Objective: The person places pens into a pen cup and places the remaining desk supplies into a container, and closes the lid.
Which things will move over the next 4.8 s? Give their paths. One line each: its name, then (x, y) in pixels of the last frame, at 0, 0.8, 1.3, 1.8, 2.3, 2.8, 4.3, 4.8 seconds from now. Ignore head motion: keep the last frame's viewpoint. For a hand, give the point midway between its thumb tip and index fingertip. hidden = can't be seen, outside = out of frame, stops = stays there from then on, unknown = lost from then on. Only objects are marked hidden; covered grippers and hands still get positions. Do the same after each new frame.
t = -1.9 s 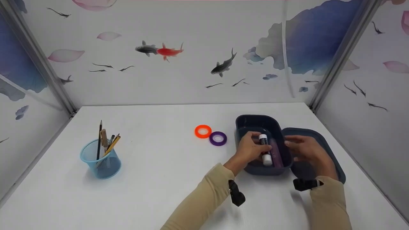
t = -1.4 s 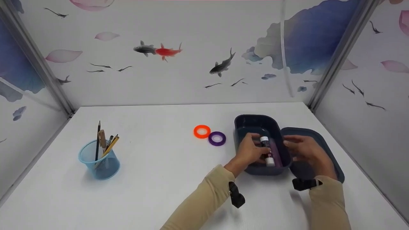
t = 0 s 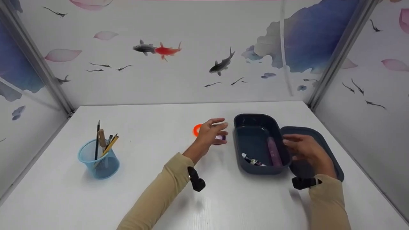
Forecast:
purple tape roll: (219, 137) (219, 137) (219, 137) (219, 137) (217, 137) (217, 137) (229, 121) (245, 126)
left hand: (229, 123) (219, 129) (208, 132) (214, 133) (220, 135) (222, 136) (234, 119) (248, 125)

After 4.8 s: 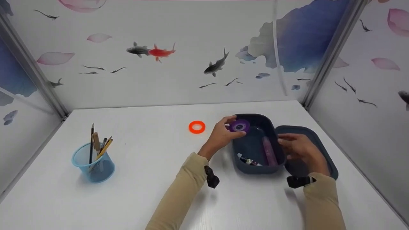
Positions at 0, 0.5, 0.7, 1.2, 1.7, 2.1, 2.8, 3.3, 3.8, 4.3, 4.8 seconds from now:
purple tape roll: (240, 127) (250, 133) (251, 136) (257, 139) (254, 154) stops
left hand: (243, 125) (255, 132) (256, 134) (262, 138) (261, 138) (249, 134) (204, 125) (199, 127) stops

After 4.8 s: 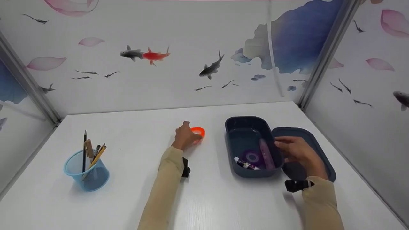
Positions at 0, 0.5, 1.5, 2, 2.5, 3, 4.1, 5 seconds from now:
orange tape roll: (197, 133) (199, 133) (211, 133) (220, 133) (235, 132) (239, 132) (240, 144) (239, 145)
left hand: (198, 130) (201, 132) (214, 132) (223, 131) (237, 132) (242, 131) (242, 129) (230, 140)

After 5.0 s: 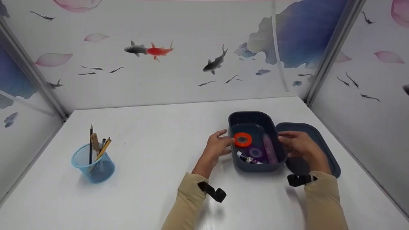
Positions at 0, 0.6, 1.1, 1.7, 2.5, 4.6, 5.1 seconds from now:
left hand: (233, 135) (237, 142) stops
right hand: (280, 136) (280, 136) (282, 137) (311, 135) (335, 153) unknown

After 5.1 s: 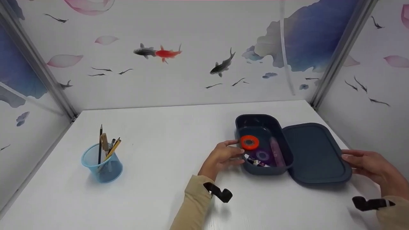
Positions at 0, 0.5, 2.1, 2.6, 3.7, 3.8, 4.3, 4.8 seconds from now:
dark blue container lid: hidden hidden (283, 109) (279, 113) (266, 128) (265, 128) (263, 132) (264, 136)
left hand: (244, 146) (245, 147) (245, 147) (241, 142) (243, 133) (242, 133) (242, 137) (245, 141)

